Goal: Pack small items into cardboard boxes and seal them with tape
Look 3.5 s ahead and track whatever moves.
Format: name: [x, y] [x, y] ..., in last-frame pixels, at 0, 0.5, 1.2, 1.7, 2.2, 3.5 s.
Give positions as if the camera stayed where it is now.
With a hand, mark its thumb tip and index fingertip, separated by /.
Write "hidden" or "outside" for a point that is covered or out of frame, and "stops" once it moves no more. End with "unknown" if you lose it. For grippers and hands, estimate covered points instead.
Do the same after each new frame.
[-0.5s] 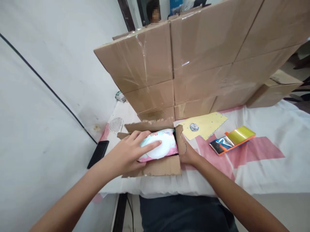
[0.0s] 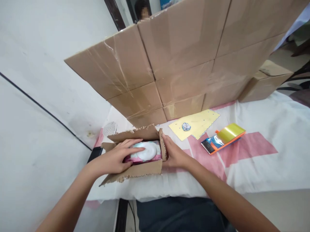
small cardboard box with torn flaps: [137, 153] [133, 154] [136, 152] [138, 150] [138, 153] [135, 162]
pink pack of wet wipes: [143, 152] [134, 150] [134, 150] hidden hidden hidden
orange tape dispenser with yellow tape: [223, 139] [223, 139] [223, 139] [223, 139] [222, 140] [194, 166]
left hand: [130, 158]/[145, 150] [93, 167]/[85, 149] [118, 155]/[106, 144] [140, 156]/[140, 147] [140, 157]/[139, 150] [196, 189]/[194, 191]
right hand: [157, 165]/[160, 132] [158, 163]/[155, 139] [157, 162]/[160, 130] [169, 159]/[166, 142] [233, 138]/[235, 138] [206, 158]/[197, 165]

